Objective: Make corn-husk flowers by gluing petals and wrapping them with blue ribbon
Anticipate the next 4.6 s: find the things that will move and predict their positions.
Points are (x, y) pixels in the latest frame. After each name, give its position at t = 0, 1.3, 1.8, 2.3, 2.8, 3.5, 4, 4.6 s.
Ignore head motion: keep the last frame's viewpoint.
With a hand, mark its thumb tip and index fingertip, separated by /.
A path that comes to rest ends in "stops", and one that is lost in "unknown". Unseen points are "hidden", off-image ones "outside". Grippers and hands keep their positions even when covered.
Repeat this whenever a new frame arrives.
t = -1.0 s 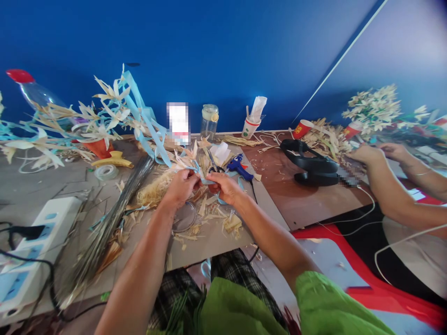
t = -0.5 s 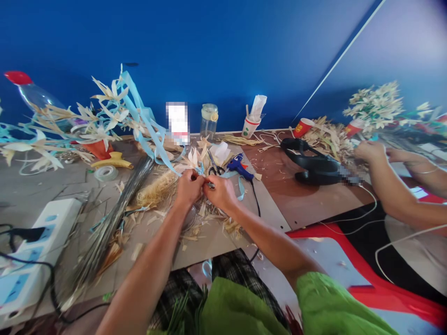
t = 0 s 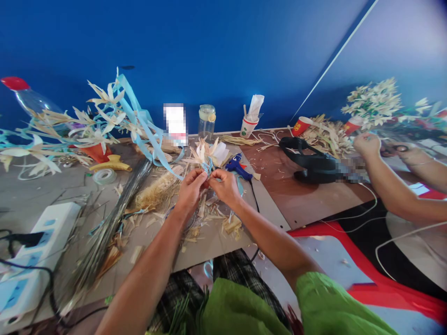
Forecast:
corn-husk flower sprig on wire stem: (203, 158) (200, 159) (195, 166) (196, 166) (195, 166) (198, 164) (199, 163) (207, 164)
left hand: (207, 173)/(205, 175) (202, 172)/(200, 173) (203, 174)/(199, 175) (202, 176)/(199, 175) (201, 175)/(198, 176) (195, 170)/(201, 170) (208, 176)/(207, 172) (216, 184)/(214, 172)
right hand: (209, 180)/(211, 185) (206, 183)/(210, 185) (205, 184)/(208, 187) (206, 185)/(207, 187) (206, 184)/(208, 187) (212, 175)/(214, 176) (212, 175)/(214, 178) (216, 171)/(218, 175)

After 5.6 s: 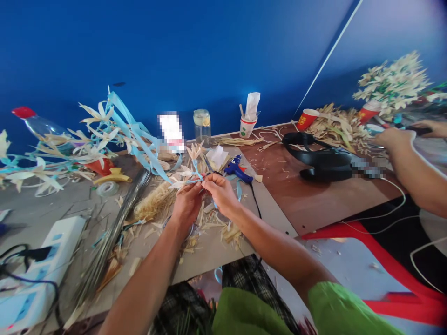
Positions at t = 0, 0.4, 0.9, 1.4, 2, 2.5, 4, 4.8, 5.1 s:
corn-husk flower sprig on wire stem: (192, 171) (189, 174) (191, 180) (192, 174) (195, 173) (196, 165) (193, 167) (193, 168) (190, 170)
left hand: (203, 182)/(202, 179) (202, 184)/(201, 178) (200, 186)/(201, 183) (199, 180)/(199, 182) (202, 181)/(202, 181) (201, 182)/(198, 180) (199, 180)/(194, 183) (193, 178)/(195, 179) (194, 179)/(192, 181)
right hand: (204, 183)/(207, 188) (200, 187)/(205, 191) (200, 187)/(208, 191) (198, 186)/(201, 189) (206, 176)/(207, 178) (208, 177)/(213, 177) (202, 184)/(202, 180) stops

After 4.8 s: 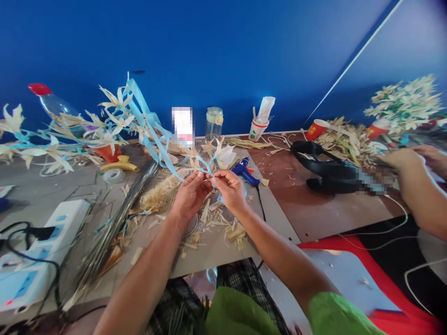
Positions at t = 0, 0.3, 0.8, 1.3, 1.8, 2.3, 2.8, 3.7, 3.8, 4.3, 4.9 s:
corn-husk flower sprig on wire stem: (205, 164) (202, 166) (202, 165) (201, 165) (202, 162) (198, 162) (196, 163) (193, 166) (191, 167) (193, 169) (204, 167)
light blue ribbon strip: (244, 189) (243, 189) (243, 191) (244, 191) (244, 191) (244, 190) (244, 191) (244, 193) (243, 193) (245, 192) (221, 193)
left hand: (205, 173)/(206, 175) (206, 174)/(204, 176) (207, 175)/(206, 176) (208, 174)/(204, 180) (209, 175)/(206, 179) (207, 178)/(203, 175) (207, 176)/(204, 175) (210, 176)/(207, 177) (208, 176)/(205, 175) (209, 178)/(204, 180) (215, 184)/(209, 183)
right hand: (213, 179)/(213, 178) (213, 178)/(213, 178) (208, 183)/(206, 185) (209, 184)/(205, 186) (210, 185)/(206, 172) (211, 184)/(206, 170) (213, 179)/(207, 170) (208, 183)/(204, 172) (206, 183)/(206, 172) (217, 176)/(214, 172) (217, 170)/(211, 175)

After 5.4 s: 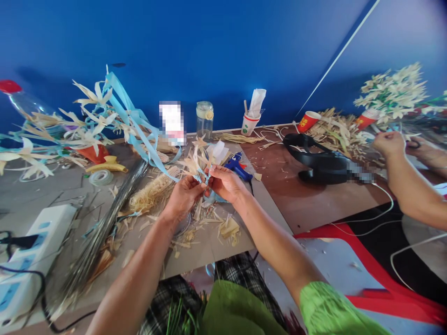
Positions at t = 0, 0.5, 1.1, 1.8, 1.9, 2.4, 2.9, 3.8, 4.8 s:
corn-husk flower sprig on wire stem: (197, 167) (198, 167) (198, 168) (199, 168) (198, 168) (196, 167) (196, 168) (194, 168) (186, 169)
left hand: (209, 186)/(204, 184) (210, 184)/(206, 183) (211, 186)/(206, 187) (210, 184)/(204, 181) (209, 184)/(203, 181) (209, 182)/(201, 180) (207, 181)/(204, 177) (204, 181)/(198, 179) (199, 180)/(188, 181)
right hand: (209, 171)/(210, 172) (211, 169)/(209, 170) (208, 167)/(212, 172) (213, 164)/(211, 170) (213, 164)/(211, 170) (211, 164)/(208, 168) (210, 162)/(211, 169) (209, 163)/(206, 166) (249, 175)/(255, 171)

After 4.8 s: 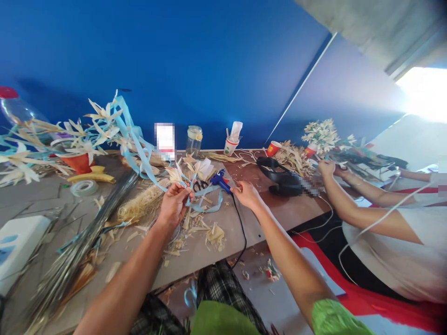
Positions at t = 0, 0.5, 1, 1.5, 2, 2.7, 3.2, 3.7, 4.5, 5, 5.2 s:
light blue ribbon strip: (210, 205) (203, 197) (220, 182) (222, 198) (207, 222) (205, 216) stops
blue hot glue gun: (221, 181) (221, 178) (247, 173) (257, 168) (240, 170) (224, 182) (221, 185) stops
right hand: (232, 188)/(236, 185) (228, 186)/(229, 178) (258, 172)/(246, 179) (254, 172)/(251, 171) (233, 173)/(233, 177) (215, 190)/(214, 195) (210, 193)/(216, 199) (210, 194)/(209, 195) stops

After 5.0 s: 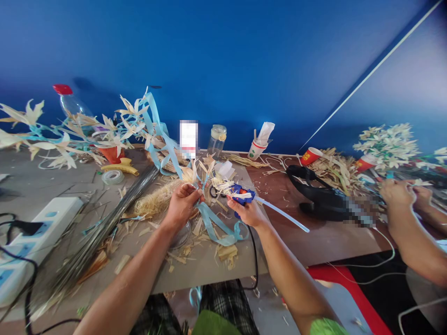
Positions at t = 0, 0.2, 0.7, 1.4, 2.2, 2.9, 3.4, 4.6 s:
corn-husk flower sprig on wire stem: (197, 177) (196, 177) (197, 177) (197, 176) (195, 178) (193, 176) (185, 172) (195, 172)
blue hot glue gun: (242, 195) (240, 196) (241, 196) (242, 195) (253, 186) (241, 187) (242, 191) (242, 191)
left hand: (203, 191)/(196, 192) (202, 191)/(196, 192) (202, 190)/(194, 190) (203, 190)/(194, 190) (203, 189)/(193, 190) (200, 190)/(191, 190) (192, 185)/(186, 185) (204, 186)/(194, 187)
right hand: (227, 201)/(228, 204) (226, 203)/(227, 207) (226, 203)/(227, 205) (229, 201)/(228, 203) (240, 186)/(241, 191) (241, 191)/(247, 184) (190, 202)/(189, 194) (202, 204)/(203, 194)

